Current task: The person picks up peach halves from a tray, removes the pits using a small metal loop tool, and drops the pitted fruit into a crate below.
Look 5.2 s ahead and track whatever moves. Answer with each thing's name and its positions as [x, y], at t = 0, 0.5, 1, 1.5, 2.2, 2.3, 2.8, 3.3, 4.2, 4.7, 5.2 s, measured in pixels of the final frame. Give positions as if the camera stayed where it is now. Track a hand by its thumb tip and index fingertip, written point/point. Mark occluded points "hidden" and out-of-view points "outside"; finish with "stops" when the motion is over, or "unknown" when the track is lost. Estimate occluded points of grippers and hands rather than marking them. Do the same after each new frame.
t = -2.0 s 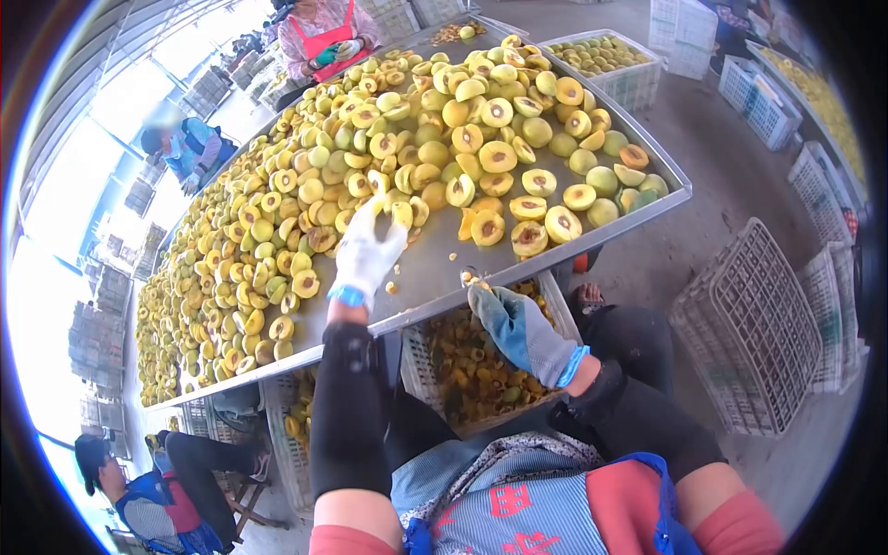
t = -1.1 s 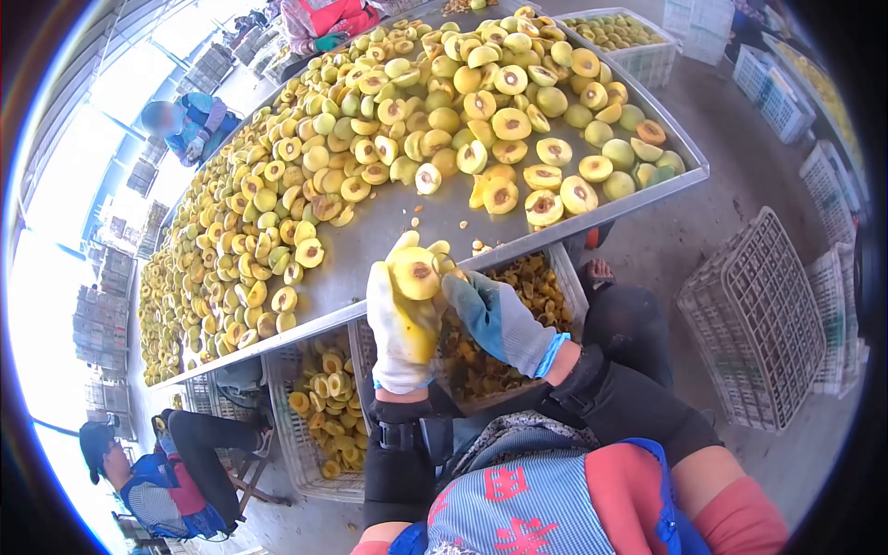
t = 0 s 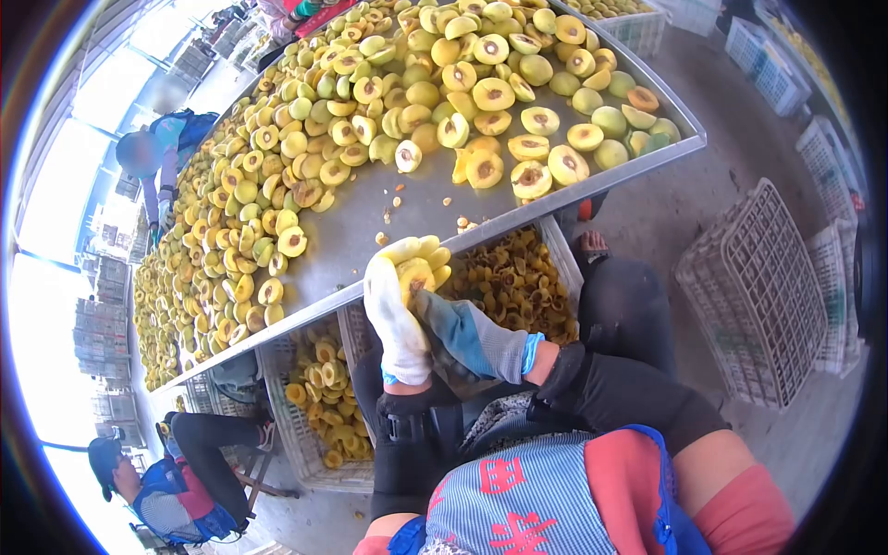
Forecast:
small metal loop pitting tool: [422, 293] [425, 311] [419, 324] [422, 304] [409, 273] [414, 272] [416, 289] [412, 310] [418, 306] [423, 312] [426, 311]
yellow peach half: [415, 279] [429, 293] [395, 296] hidden hidden hidden hidden hidden hidden hidden hidden
yellow peach half: hidden hidden hidden hidden [365, 256] [391, 266] [404, 285] [407, 294] [414, 297] [412, 285] [275, 373]
left hand: [383, 259]/[414, 247] [413, 259]/[447, 270] [362, 263]/[382, 265] [252, 296]/[236, 297] [360, 257]/[351, 239] [381, 263]/[375, 246] [363, 262]/[391, 251] [384, 260]/[416, 273] [375, 252]/[401, 274] [374, 244]/[403, 262] [279, 357]/[269, 361]
right hand: [421, 305]/[405, 320] [427, 309]/[445, 361] [426, 312]/[448, 373] [430, 288]/[433, 347] [415, 293]/[408, 301] [414, 293]/[408, 294] [414, 307]/[409, 311] [412, 315]/[423, 347] [420, 323]/[422, 353] [428, 328]/[434, 366] [433, 297]/[437, 355]

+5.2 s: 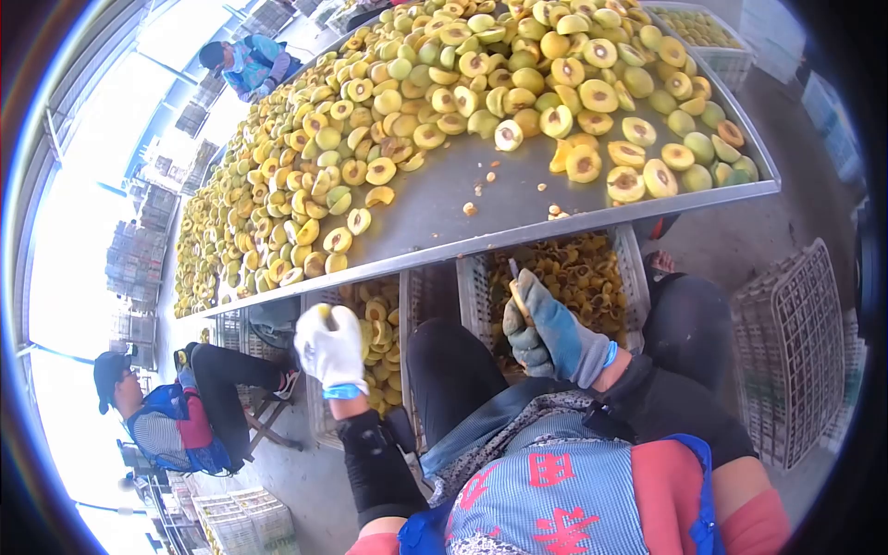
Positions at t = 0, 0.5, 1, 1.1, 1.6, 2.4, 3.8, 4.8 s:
small metal loop pitting tool: [518, 284] [493, 266] [499, 270] [501, 271] [496, 284] [508, 298] [498, 256] [500, 299]
yellow peach half: [337, 240] [342, 225] [493, 263] [494, 262] [503, 273] [522, 282] hidden hidden
yellow peach half: [359, 221] [359, 221] [359, 221] [359, 221] [359, 221] [359, 221] [462, 241] [491, 277]
left hand: [339, 305]/[326, 307] [359, 227]/[345, 223] [448, 230]/[490, 223] [454, 231]/[490, 221] [471, 241]/[496, 238] [522, 250]/[527, 275] [446, 214]/[454, 209] [474, 232]/[504, 268]
right hand: [529, 272]/[517, 330] [500, 278]/[491, 310] [498, 288]/[494, 289] [504, 285]/[499, 289] [495, 298]/[486, 302] [513, 293]/[529, 348] [497, 278]/[489, 290] [507, 292]/[518, 350]

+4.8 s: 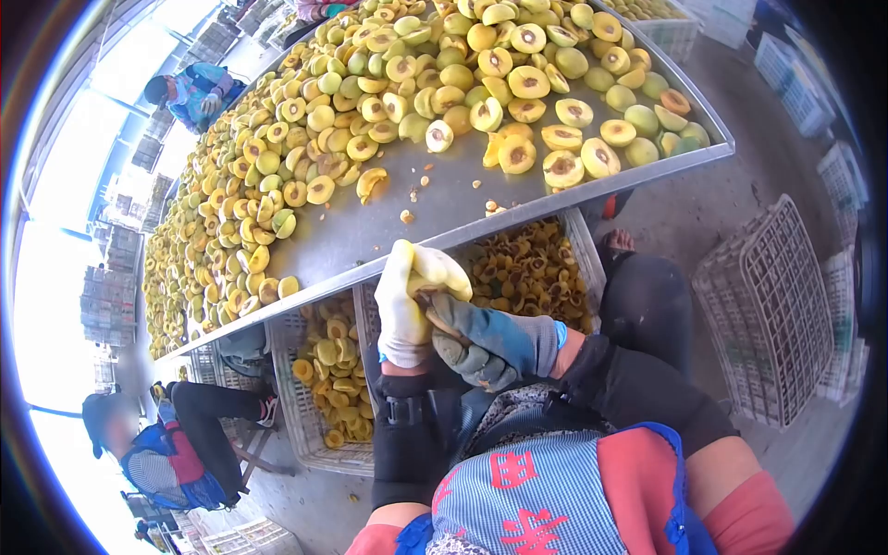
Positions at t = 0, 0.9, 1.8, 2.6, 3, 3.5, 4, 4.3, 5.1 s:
small metal loop pitting tool: [433, 308] [434, 273] [455, 254] [467, 309] [476, 277] [453, 247] [469, 242] [456, 249] [448, 249]
yellow peach half: [289, 287] [265, 281] [441, 249] [429, 261] hidden hidden hidden hidden hidden
yellow peach half: [320, 190] [320, 190] [320, 190] [320, 190] [320, 190] [320, 190] [320, 190] [320, 190] [430, 247]
left hand: [398, 243]/[434, 275] [285, 278]/[270, 276] [409, 220]/[443, 203] [389, 227]/[413, 237] [292, 282]/[277, 275] [372, 167]/[381, 164] [277, 323]/[274, 315] [299, 177]/[282, 172] [388, 220]/[403, 218]
right hand: [439, 300]/[460, 357] [438, 270]/[443, 325] [453, 273]/[448, 277] [481, 282]/[494, 342] [485, 256]/[474, 320] [461, 261]/[458, 306] [474, 253]/[469, 297] [461, 264]/[448, 287] [447, 266]/[442, 271]

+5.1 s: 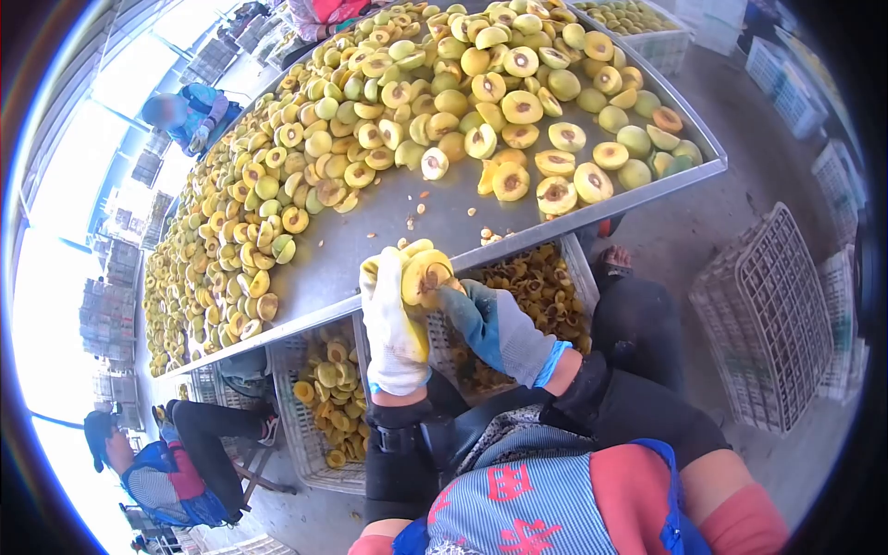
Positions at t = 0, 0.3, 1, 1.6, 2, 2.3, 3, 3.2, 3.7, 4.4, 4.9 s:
small metal loop pitting tool: [444, 280] [447, 286] [446, 301] [441, 320] [441, 323] [455, 351] [478, 292] [479, 288] [476, 272] [457, 305] [452, 345]
yellow peach half: [426, 279] [440, 280] [437, 294] [451, 305] [440, 309] [366, 317] hidden hidden hidden hidden hidden
pale peach half: [434, 164] [434, 164] [434, 164] [434, 164] [434, 164] [434, 164] [436, 158] [437, 169] [453, 271] [454, 298] [409, 300]
left hand: [385, 254]/[400, 250] [406, 254]/[435, 240] [401, 268]/[431, 258] [433, 274]/[461, 290] [406, 268]/[437, 285] [330, 285]/[344, 298] [441, 158]/[427, 140] [447, 171]/[433, 160] [439, 240]/[455, 230] [425, 265]/[455, 267] [375, 265]/[395, 275]
right hand: [443, 298]/[438, 301] [449, 303]/[442, 307] [443, 316]/[434, 320] [444, 323]/[456, 373] [446, 333]/[442, 363] [456, 369]/[462, 364] [474, 306]/[488, 307] [475, 300]/[487, 303] [474, 289]/[467, 292] [458, 316]/[444, 331] [458, 325]/[473, 382]

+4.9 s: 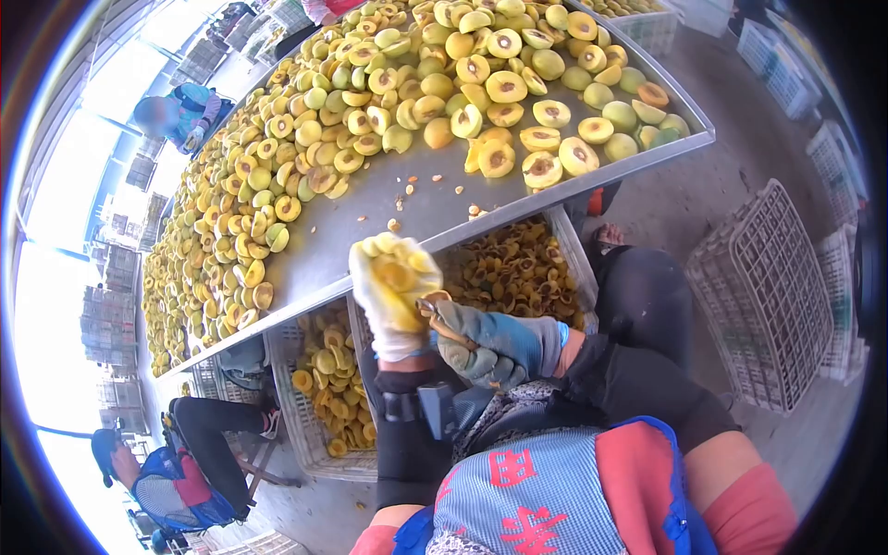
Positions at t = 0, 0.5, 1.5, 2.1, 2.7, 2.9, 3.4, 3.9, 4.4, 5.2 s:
small metal loop pitting tool: [440, 316] [437, 267] [434, 252] [435, 270] [436, 303] [450, 295] [439, 280] [471, 243] [546, 177] [465, 232]
yellow peach half: hidden hidden [424, 250] [421, 261] [406, 263] [326, 324] hidden hidden hidden hidden
broken peach scrap: hidden hidden [366, 235] [366, 235] [366, 235] [366, 235] [366, 235] [351, 215] hidden hidden
orange-yellow peach half: [438, 133] [438, 133] [438, 133] [438, 133] [438, 133] [438, 133] [438, 133] [438, 133] [438, 133] [443, 224]
left hand: [363, 242]/[383, 251] [301, 219]/[288, 209] [396, 227]/[412, 222] [374, 233]/[412, 221] [369, 227]/[392, 239] [286, 299]/[311, 293] [298, 294]/[280, 283] [353, 227]/[352, 211] [426, 152]/[427, 132] [413, 194]/[449, 185]
right hand: [445, 296]/[462, 353] [447, 268]/[451, 322] [431, 271]/[428, 276] [432, 284]/[427, 289] [450, 282]/[464, 347] [458, 276]/[465, 341] [444, 291]/[440, 315] [472, 259]/[464, 284] [550, 190]/[530, 235] [466, 252]/[453, 253]

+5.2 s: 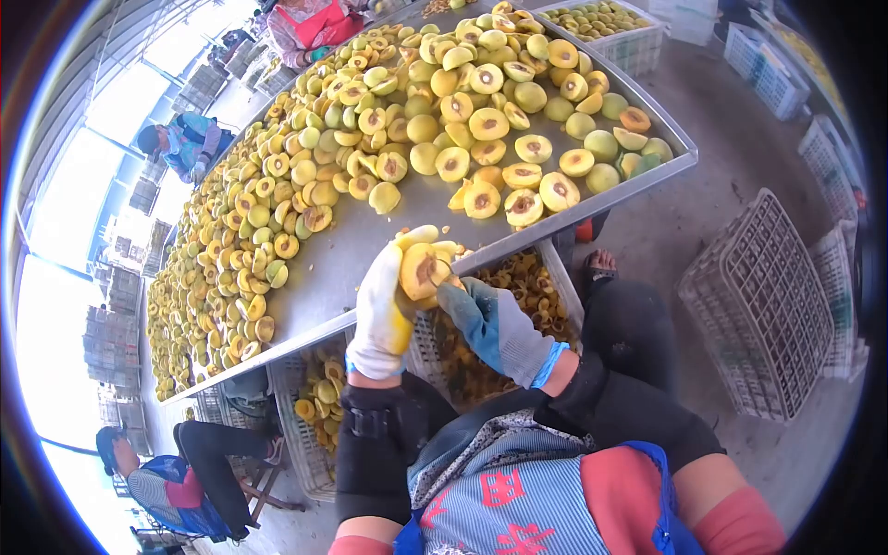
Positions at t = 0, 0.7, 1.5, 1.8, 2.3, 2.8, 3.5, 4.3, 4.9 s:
small metal loop pitting tool: [445, 276] [435, 301] [428, 327] [428, 315] [420, 327] [420, 336] [452, 306] [449, 283] [430, 318]
orange-yellow peach half: [423, 271] [421, 303] [412, 312] [417, 311] [414, 314] [413, 320] hidden hidden hidden
yellow peach half: [481, 200] [481, 200] [481, 200] [481, 200] [481, 200] [481, 200] [481, 200] [429, 282] [418, 317]
broken peach piece with pit: [523, 207] [523, 207] [523, 207] [523, 207] [523, 207] [523, 207] [523, 207] [462, 278] [454, 307]
left hand: [392, 246]/[428, 233] [368, 284]/[419, 270] [369, 293]/[409, 274] [375, 296]/[410, 275] [380, 297]/[418, 291] [380, 288]/[420, 297] [407, 218]/[396, 200] [414, 277]/[407, 260] [385, 296]/[409, 282]
right hand: [446, 297]/[436, 295] [431, 322]/[435, 317] [425, 342]/[416, 344] [426, 333]/[416, 335] [423, 335]/[417, 360] [427, 335]/[445, 382] [455, 323]/[471, 322] [453, 304]/[441, 315] [431, 329]/[423, 343]

